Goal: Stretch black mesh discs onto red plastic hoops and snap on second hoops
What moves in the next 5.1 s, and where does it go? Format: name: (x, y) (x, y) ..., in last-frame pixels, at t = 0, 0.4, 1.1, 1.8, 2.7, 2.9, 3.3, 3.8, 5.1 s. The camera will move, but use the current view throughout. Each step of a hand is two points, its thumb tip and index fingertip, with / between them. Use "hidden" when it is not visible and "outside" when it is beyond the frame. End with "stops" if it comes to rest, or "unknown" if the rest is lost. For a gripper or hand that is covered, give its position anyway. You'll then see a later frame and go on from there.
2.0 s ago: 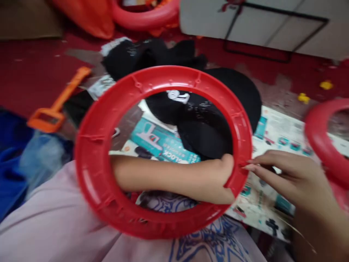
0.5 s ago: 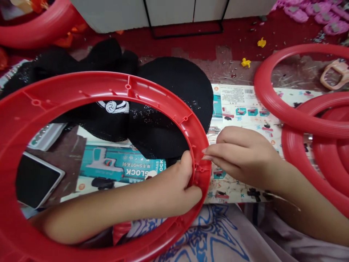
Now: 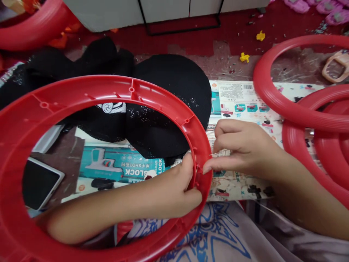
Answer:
red plastic hoop half: (95, 170) (95, 172) (100, 160) (102, 167) (103, 174) (103, 174) (112, 168) (108, 171) (102, 175)
thin copper light wire: (262, 205) (253, 209) (267, 208) (284, 206) hidden hidden hidden hidden (180, 194)
left hand: (199, 190)/(205, 164) (197, 184)/(202, 165) (212, 180)/(214, 160) (201, 193)/(205, 174) (199, 192)/(200, 171) (199, 197)/(202, 176) (216, 186)/(213, 164) (213, 173)/(207, 155) (203, 195)/(204, 177)
right hand: (201, 168)/(217, 157) (204, 157)/(207, 162) (205, 156)/(210, 167) (209, 161)/(208, 171) (208, 160)/(209, 165) (206, 162)/(208, 166) (211, 153)/(212, 159) (208, 155)/(213, 163) (206, 160)/(207, 163)

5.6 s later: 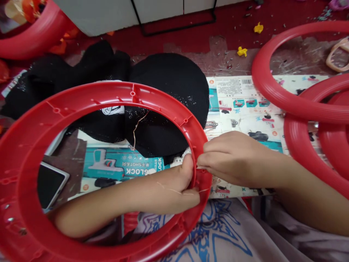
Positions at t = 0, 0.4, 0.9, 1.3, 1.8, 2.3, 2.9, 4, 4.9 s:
red plastic hoop half: (103, 175) (104, 176) (105, 175) (109, 171) (111, 171) (110, 171) (102, 170) (104, 173) (111, 172)
thin copper light wire: (177, 191) (181, 191) (182, 192) (184, 194) (186, 176) (202, 198) (183, 213) (174, 232) (202, 216)
left hand: (200, 190)/(200, 175) (200, 190)/(202, 175) (202, 193)/(201, 179) (201, 192)/(205, 175) (212, 181)/(204, 153) (204, 155)/(200, 149) (196, 175)/(200, 172) (194, 167)/(194, 149) (204, 167)/(202, 154)
right hand: (205, 159)/(209, 170) (202, 158)/(202, 164) (204, 158)/(208, 165) (201, 156)/(210, 164) (198, 152)/(207, 156) (199, 148)/(203, 152) (204, 151)/(200, 156) (201, 155)/(204, 157) (201, 155)/(202, 158)

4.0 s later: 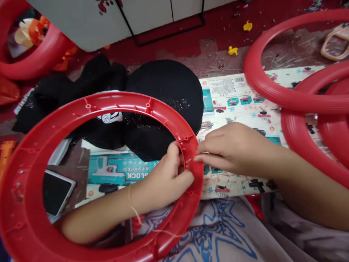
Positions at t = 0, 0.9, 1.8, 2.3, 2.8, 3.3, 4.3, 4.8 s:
thin copper light wire: (172, 234) (200, 216) (194, 164) (195, 163) (191, 159) (190, 156) stops
left hand: (191, 169)/(191, 151) (199, 168)/(198, 155) (195, 186)/(203, 161) (198, 190)/(203, 165) (204, 173)/(202, 157) (195, 166)/(196, 152) (196, 161)/(194, 149) (196, 182)/(198, 165)
right hand: (197, 156)/(201, 158) (197, 156)/(198, 159) (197, 157)/(209, 161) (196, 156)/(204, 160) (193, 153)/(202, 156) (201, 148)/(204, 153) (193, 151)/(198, 153) (196, 151)/(193, 152)

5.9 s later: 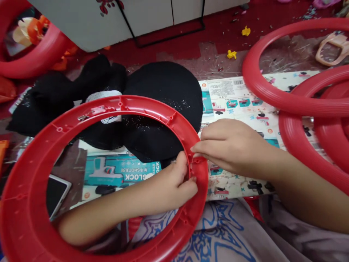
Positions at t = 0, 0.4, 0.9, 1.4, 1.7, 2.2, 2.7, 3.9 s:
red plastic hoop half: (107, 183) (109, 185) (110, 189) (101, 182) (105, 182) (98, 182) (105, 176) (107, 181)
thin copper light wire: (191, 156) (192, 157) (189, 155) (192, 162) (192, 161) (192, 161) (194, 161) (193, 165)
left hand: (198, 178)/(197, 163) (202, 185)/(203, 168) (200, 159)/(192, 148) (200, 179)/(197, 163) (199, 171)/(200, 155) (196, 182)/(196, 167) (205, 193)/(206, 164) (198, 193)/(199, 174)
right hand: (198, 150)/(196, 152) (197, 152)/(196, 155) (193, 154)/(196, 156) (195, 158)/(203, 161) (196, 155)/(205, 158) (199, 152)/(200, 158) (195, 155)/(198, 157) (197, 157)/(199, 161)

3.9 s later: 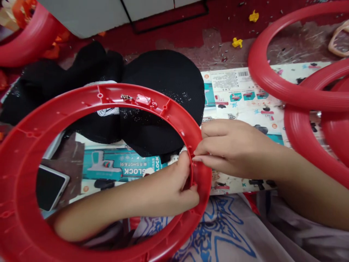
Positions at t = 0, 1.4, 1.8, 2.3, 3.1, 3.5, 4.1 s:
red plastic hoop half: (103, 176) (107, 179) (108, 176) (109, 170) (112, 169) (112, 166) (116, 169)
thin copper light wire: (193, 160) hidden (196, 161) (196, 163) (197, 160) (195, 152) (196, 152)
left hand: (198, 188)/(199, 170) (197, 187)/(204, 173) (199, 187)/(199, 173) (200, 186)/(197, 182) (204, 187)/(202, 174) (203, 185)/(208, 171) (205, 192)/(207, 171)
right hand: (198, 152)/(199, 156) (202, 162)/(200, 164) (204, 152)/(206, 164) (197, 152)/(221, 156) (198, 153)/(213, 157) (201, 139)/(204, 147) (199, 138)/(197, 150)

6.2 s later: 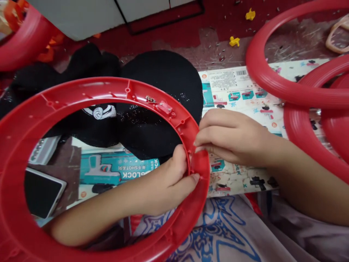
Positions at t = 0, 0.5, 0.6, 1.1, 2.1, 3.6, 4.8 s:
red plastic hoop half: (97, 173) (103, 172) (107, 173) (112, 174) (101, 176) (107, 179) (108, 181)
left hand: (200, 172)/(199, 155) (202, 183)/(207, 153) (202, 188)/(207, 155) (213, 158)/(206, 149) (211, 183)/(211, 153) (210, 178)/(211, 154) (209, 181)/(210, 157)
right hand: (200, 141)/(197, 147) (199, 143)/(201, 148) (198, 146)/(199, 149) (196, 147)/(205, 150) (198, 141)/(199, 145) (200, 140)/(202, 147) (200, 142)/(197, 147)

